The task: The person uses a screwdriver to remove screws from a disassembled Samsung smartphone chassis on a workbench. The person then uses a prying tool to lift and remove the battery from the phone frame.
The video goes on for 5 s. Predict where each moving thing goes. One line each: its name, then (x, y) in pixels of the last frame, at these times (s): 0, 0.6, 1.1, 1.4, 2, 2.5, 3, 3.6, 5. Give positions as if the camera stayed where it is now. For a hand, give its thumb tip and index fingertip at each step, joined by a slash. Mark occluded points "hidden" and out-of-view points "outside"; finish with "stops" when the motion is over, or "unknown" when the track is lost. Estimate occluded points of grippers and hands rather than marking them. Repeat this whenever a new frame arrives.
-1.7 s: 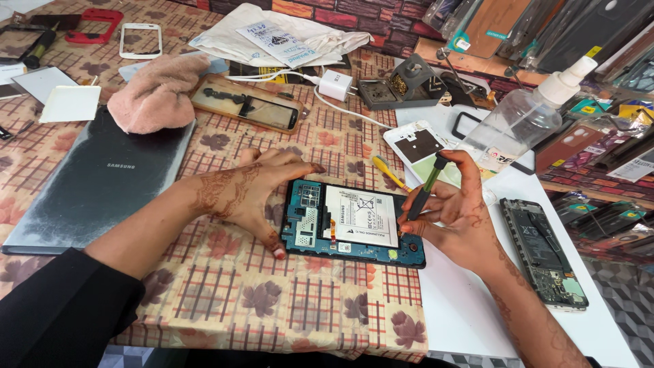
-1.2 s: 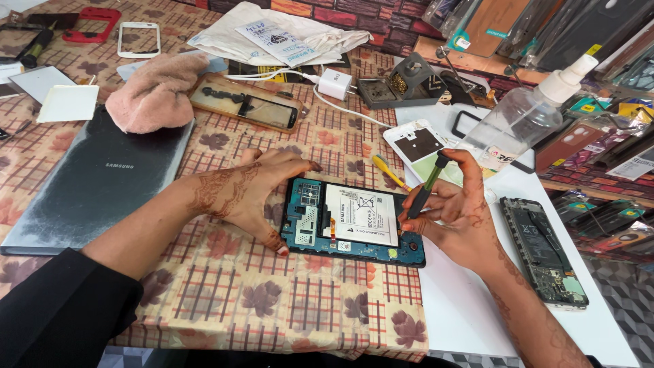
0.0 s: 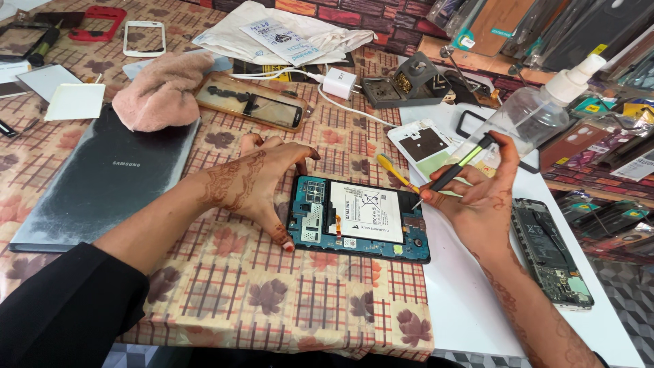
black and green precision screwdriver: (455, 169) (425, 170) (342, 157) (315, 167) (329, 157) (323, 158) (312, 152) (308, 150) (305, 148)
left hand: (282, 250)/(312, 157) (280, 249)/(307, 163) (279, 248)/(308, 164) (279, 240)/(308, 163) (280, 242)/(308, 162) (280, 244)/(304, 171) (279, 245)/(311, 170) (284, 251)/(309, 165) (283, 252)/(318, 158)
right hand: (425, 196)/(488, 134) (414, 195)/(441, 133) (326, 187)/(362, 110) (297, 192)/(339, 124) (312, 182)/(352, 129) (305, 184)/(343, 130) (301, 169)/(323, 117) (305, 160)/(317, 111) (302, 168)/(315, 114)

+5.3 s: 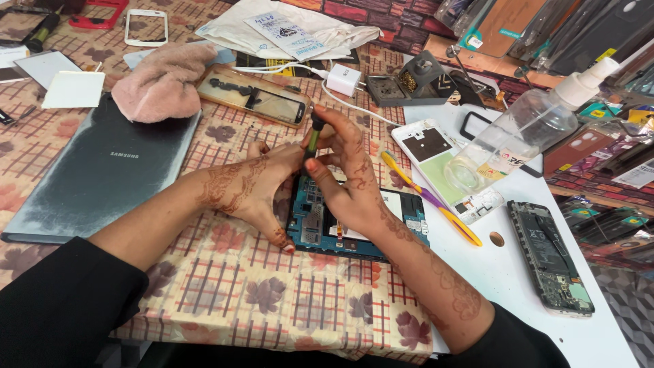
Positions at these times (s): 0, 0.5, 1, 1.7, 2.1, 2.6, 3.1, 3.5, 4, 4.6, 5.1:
black and green precision screwdriver: (311, 146) (313, 147) (315, 148) (318, 145) (322, 147) (326, 144) (331, 151) (311, 167) (309, 169) (302, 182) (303, 184)
left hand: (284, 251)/(326, 157) (282, 226)/(303, 169) (282, 226)/(301, 179) (291, 215)/(290, 188) (288, 204)/(295, 182) (291, 200)/(295, 184) (275, 178)/(285, 169) (243, 152)/(258, 145) (241, 153)/(257, 147) (243, 155)/(257, 148) (247, 159)/(261, 151)
right hand: (305, 165)/(318, 112) (308, 168)/(328, 107) (305, 168)/(328, 115) (310, 160)/(332, 106) (320, 162)/(341, 105) (326, 161)/(350, 101) (321, 165)/(351, 105) (309, 184)/(325, 122) (308, 185)/(320, 126) (301, 198)/(309, 149) (291, 206)/(310, 160)

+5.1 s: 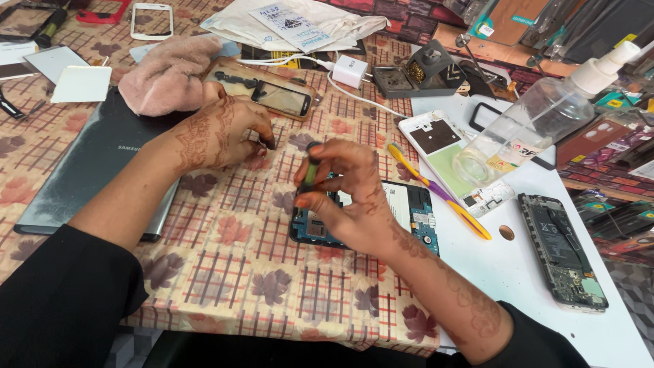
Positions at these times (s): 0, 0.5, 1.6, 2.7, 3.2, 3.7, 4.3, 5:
black and green precision screwdriver: (310, 178) (317, 176) (316, 173) (314, 171) (312, 170) (317, 167) (328, 162) (312, 174)
left hand: (254, 154)/(267, 146) (255, 156)/(268, 148) (288, 230)/(294, 208) (287, 231)/(291, 210) (289, 228)/(291, 207) (288, 229)/(293, 210) (290, 213)/(298, 203) (257, 151)/(269, 145)
right hand: (297, 201)/(316, 154) (306, 200)/(334, 152) (316, 185)/(332, 141) (308, 185)/(330, 137) (309, 187)/(321, 135) (320, 179)/(333, 125) (326, 178)/(350, 119) (311, 191)/(326, 136)

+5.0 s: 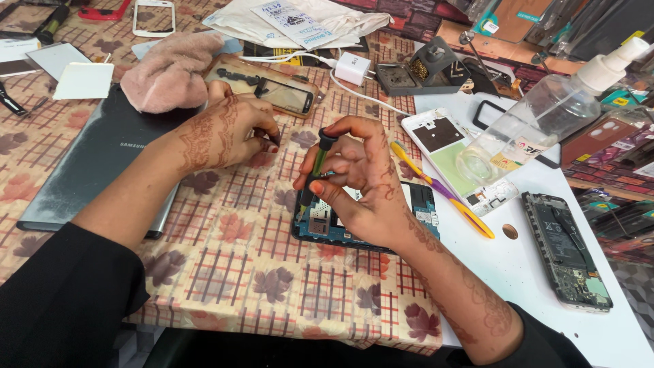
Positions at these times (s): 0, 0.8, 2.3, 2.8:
left hand: (260, 148)/(271, 142) (257, 138)/(269, 127) (252, 136)/(259, 128) (254, 141)/(261, 129)
right hand: (314, 189)/(329, 133) (315, 185)/(330, 143) (320, 172)/(335, 131) (311, 181)/(327, 135)

